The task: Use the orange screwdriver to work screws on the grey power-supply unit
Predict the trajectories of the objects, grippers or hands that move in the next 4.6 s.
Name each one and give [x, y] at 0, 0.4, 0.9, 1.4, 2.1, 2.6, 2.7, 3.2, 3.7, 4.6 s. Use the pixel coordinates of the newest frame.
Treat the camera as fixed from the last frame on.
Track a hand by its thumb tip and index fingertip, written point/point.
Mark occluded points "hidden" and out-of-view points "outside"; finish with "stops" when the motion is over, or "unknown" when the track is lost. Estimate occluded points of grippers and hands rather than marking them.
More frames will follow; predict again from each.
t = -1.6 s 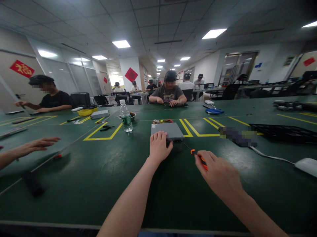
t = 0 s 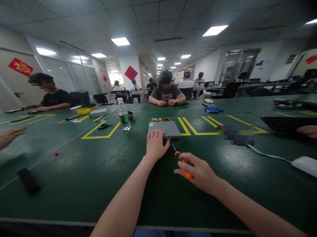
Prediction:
right hand: [190, 171]/[190, 166] [191, 181]/[184, 169] [194, 176]/[191, 162] [196, 175]/[192, 163] [197, 176]/[187, 164] [194, 180]/[185, 167] [194, 179]/[185, 167] [197, 179]/[186, 168] [199, 175]/[190, 164] [200, 172]/[190, 163]

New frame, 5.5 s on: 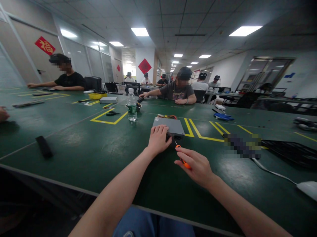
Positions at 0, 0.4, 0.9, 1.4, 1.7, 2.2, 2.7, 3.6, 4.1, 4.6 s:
orange and black screwdriver: [182, 155] [184, 154] [181, 155] [195, 154] [195, 154] [192, 156] [189, 158] [176, 158] [178, 157] [180, 156]
left hand: [182, 137]/[181, 129] [182, 138]/[181, 129] [182, 137]/[181, 129] [182, 137]/[181, 129] [182, 137]/[181, 129] [182, 137]/[181, 129] [181, 137]/[180, 129] [175, 136]/[174, 128] stops
right hand: [190, 162]/[188, 156] [191, 158]/[192, 151] [191, 159]/[189, 156] [203, 157]/[206, 153] [204, 156]/[205, 153] [202, 159]/[200, 157] [200, 170]/[196, 158] [188, 173]/[185, 163] [189, 170]/[188, 162] [190, 170]/[189, 160]

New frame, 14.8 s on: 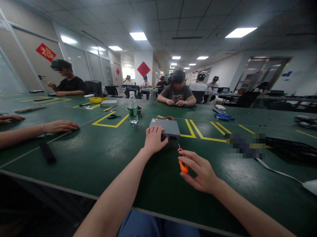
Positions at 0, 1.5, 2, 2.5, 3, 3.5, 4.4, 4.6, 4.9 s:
orange and black screwdriver: [182, 159] [180, 160] [181, 160] [182, 159] [185, 160] [177, 160] [173, 160] [174, 158] [176, 155]
right hand: [194, 172]/[190, 160] [192, 174]/[188, 163] [191, 175]/[190, 163] [193, 172]/[193, 161] [195, 172]/[196, 162] [189, 173]/[188, 162] [186, 176]/[181, 164] [188, 172]/[182, 161] [184, 167]/[185, 156]

